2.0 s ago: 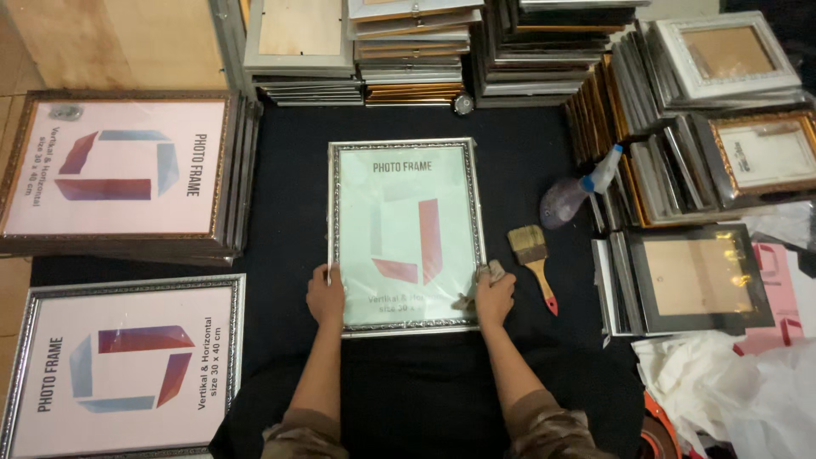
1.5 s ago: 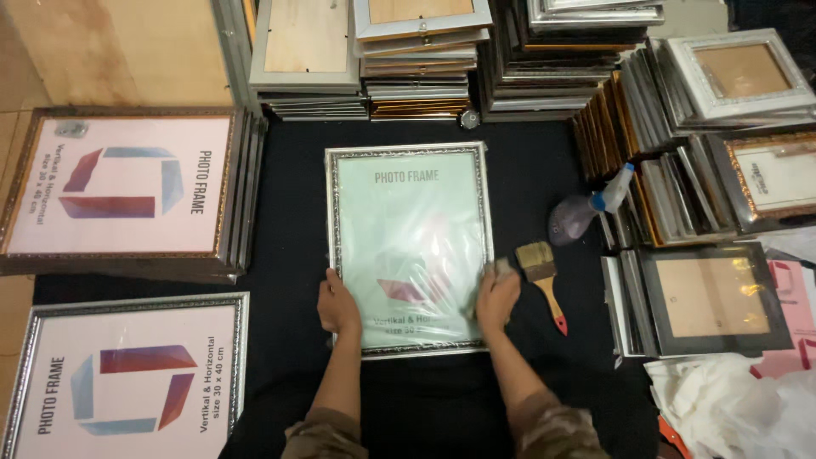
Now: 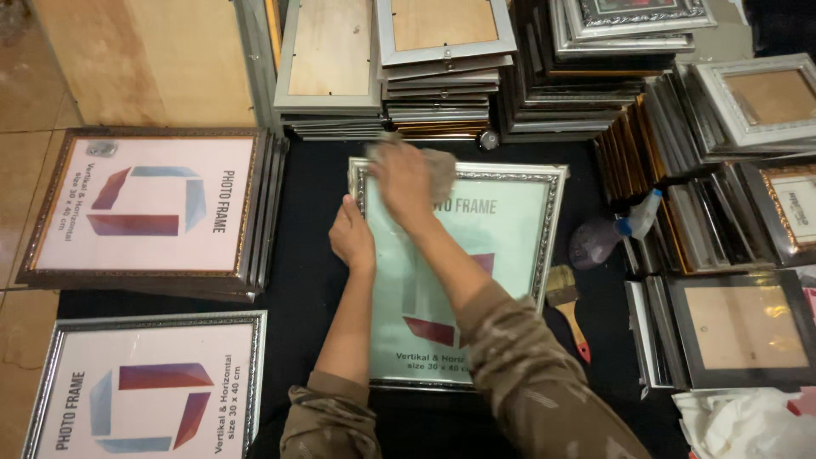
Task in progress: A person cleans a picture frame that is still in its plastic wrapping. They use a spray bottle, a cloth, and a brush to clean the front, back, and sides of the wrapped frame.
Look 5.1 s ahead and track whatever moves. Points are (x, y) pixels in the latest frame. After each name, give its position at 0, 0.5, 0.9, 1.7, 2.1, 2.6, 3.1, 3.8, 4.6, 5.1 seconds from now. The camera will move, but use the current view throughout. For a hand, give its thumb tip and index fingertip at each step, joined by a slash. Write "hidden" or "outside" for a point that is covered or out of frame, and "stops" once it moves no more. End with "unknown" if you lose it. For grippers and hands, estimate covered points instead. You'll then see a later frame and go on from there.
beige cleaning cloth: (427, 170) (525, 160) (426, 168) (435, 179) (360, 180) (437, 173) (390, 173) (363, 184) (351, 226) (423, 175)
left hand: (344, 197)/(355, 205) (335, 204)/(350, 215) (335, 206)/(349, 215) (338, 204)/(352, 217) (327, 212)/(343, 226) (332, 212)/(347, 224) (332, 211)/(348, 221) (313, 226)/(354, 227) (301, 235)/(355, 215) (297, 234)/(349, 223)
right hand: (376, 166)/(386, 148) (519, 175)/(528, 159) (435, 153)/(444, 125) (425, 179)/(433, 155) (364, 188)/(366, 164) (440, 174)/(447, 164) (396, 176)/(401, 163) (335, 170)/(341, 156) (351, 244)/(348, 219) (433, 169)/(440, 135)

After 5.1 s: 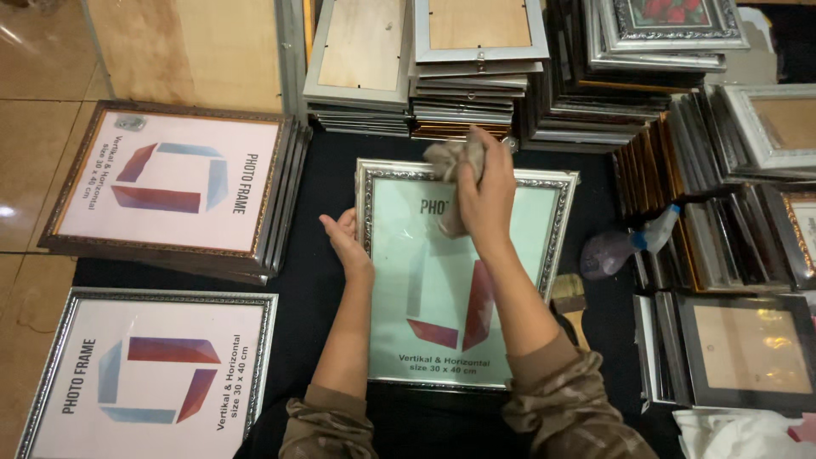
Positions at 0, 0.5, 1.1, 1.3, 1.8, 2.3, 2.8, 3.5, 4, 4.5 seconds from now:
beige cleaning cloth: (451, 166) (536, 177) (354, 156) (357, 161) (354, 177) (357, 172) (447, 165) (459, 172) (371, 172) (353, 258)
left hand: (321, 217)/(370, 210) (345, 211)/(364, 219) (319, 221)/(364, 216) (318, 221)/(364, 209) (317, 220)/(369, 201) (317, 222)/(367, 214) (327, 221)/(366, 222) (334, 219)/(366, 224) (321, 218)/(376, 206) (329, 198)/(364, 210)
right hand: (461, 161)/(471, 127) (535, 176)/(541, 158) (364, 186)/(354, 169) (363, 198)/(352, 179) (354, 192)/(344, 171) (350, 187)/(348, 172) (464, 172)/(458, 173) (475, 197)/(471, 182) (371, 195)/(360, 178) (356, 271)/(354, 267)

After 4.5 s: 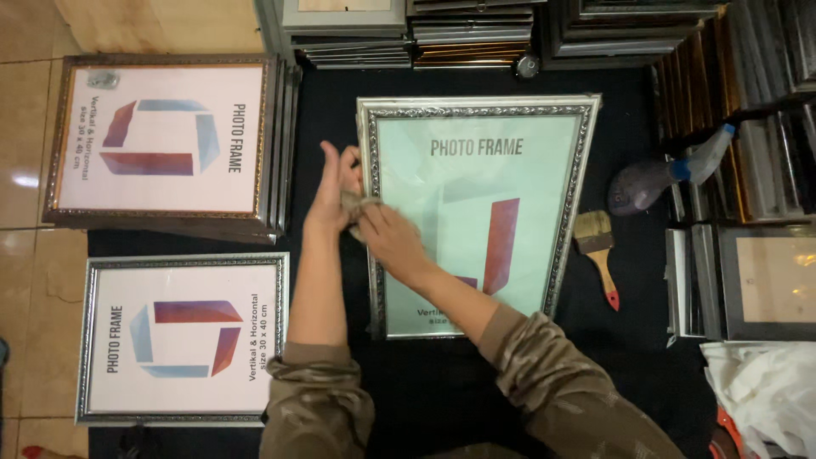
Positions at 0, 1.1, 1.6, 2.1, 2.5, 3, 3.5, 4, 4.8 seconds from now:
beige cleaning cloth: (358, 210) (366, 308) (368, 241) (435, 315) (397, 312) (523, 318) (616, 163) (554, 258) (577, 195)
left hand: (324, 145)/(366, 157) (362, 124)/(378, 120) (368, 118)/(381, 115) (356, 128)/(366, 147) (363, 123)/(364, 144) (374, 119)/(371, 139) stops
right hand: (363, 225)/(360, 220) (377, 321)/(374, 315) (371, 256)/(368, 248) (424, 342)/(422, 334) (375, 337)/(377, 330) (504, 339)/(506, 332) (633, 175)/(639, 166) (569, 236)/(577, 224) (609, 167)/(597, 179)

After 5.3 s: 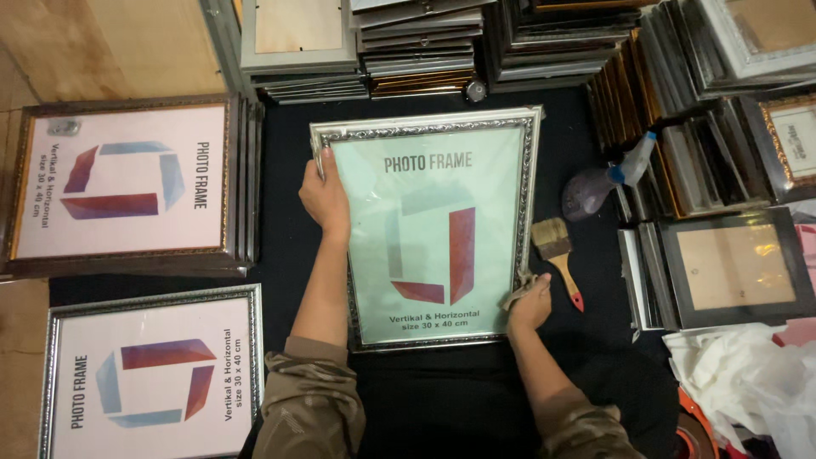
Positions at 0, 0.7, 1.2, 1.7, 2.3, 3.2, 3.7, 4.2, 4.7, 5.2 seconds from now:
beige cleaning cloth: (520, 292) (524, 219) (527, 233) (528, 132) (468, 117) (482, 110) (409, 110) (560, 145) (542, 212) (544, 166)
right hand: (549, 271)/(532, 284) (539, 197)/(533, 207) (554, 206)/(545, 208) (566, 104)/(554, 104) (368, 138)/(375, 100) (432, 99)/(431, 98) (404, 125)/(406, 112) (549, 142)/(558, 132) (542, 199)/(547, 196) (530, 161)/(544, 158)

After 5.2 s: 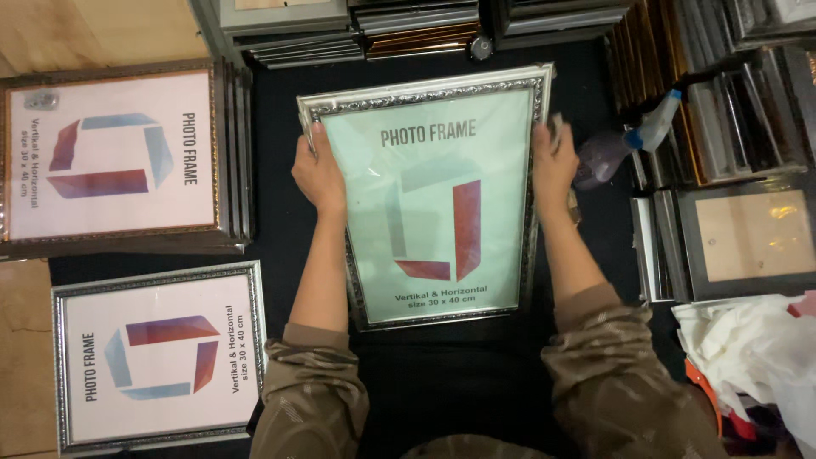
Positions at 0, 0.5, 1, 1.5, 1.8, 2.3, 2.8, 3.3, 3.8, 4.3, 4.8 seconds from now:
silver picture frame with green insert: (433, 203) (428, 200) (430, 202) (430, 202) (429, 204) (429, 204) (418, 205) (416, 187) (417, 217) (419, 228) (425, 229)
beige cleaning cloth: (555, 131) (544, 194) (541, 147) (538, 235) (544, 155) (544, 165) (527, 246) (522, 155) (476, 142) (389, 116) (450, 129)
left hand: (315, 126)/(324, 145) (312, 130)/(322, 148) (310, 130)/(322, 147) (312, 129)/(325, 145) (312, 128)/(325, 145) (314, 130)/(325, 147) (306, 133)/(312, 149) (274, 197)/(287, 198) (267, 165)/(252, 173) (292, 162)/(292, 185) (293, 164)/(296, 191)
right hand: (539, 126)/(554, 122) (540, 181)/(547, 182) (517, 142)/(540, 141) (520, 227)/(529, 232) (538, 147)/(545, 146) (536, 159)/(543, 154) (502, 243)/(520, 240) (501, 160)/(523, 155) (456, 153)/(486, 135) (367, 134)/(375, 125) (457, 138)/(462, 134)

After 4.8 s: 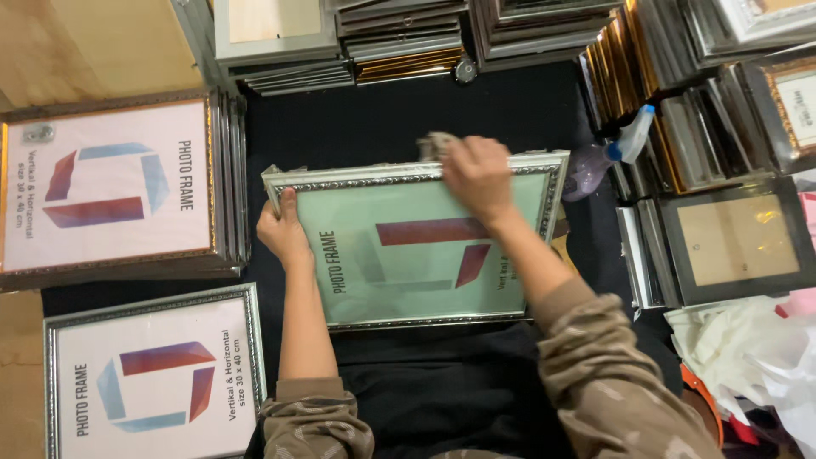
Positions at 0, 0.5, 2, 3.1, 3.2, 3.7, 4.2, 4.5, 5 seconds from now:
beige cleaning cloth: (440, 147) (418, 146) (485, 137) (362, 168) (359, 177) (520, 136) (566, 198) (552, 264) (566, 197)
left hand: (289, 185)/(293, 211) (283, 188)/(291, 211) (283, 192)/(292, 220) (282, 194)/(291, 222) (281, 193)/(291, 223) (281, 196)/(290, 223) (279, 196)/(288, 226) (278, 194)/(289, 223) (275, 193)/(284, 218)
right hand: (446, 155)/(451, 151) (413, 148)/(415, 147) (531, 111)/(535, 127) (331, 160)/(340, 166) (296, 176)/(305, 173) (524, 136)/(529, 147) (576, 205)/(565, 198) (565, 263)/(563, 260) (579, 192)/(568, 186)

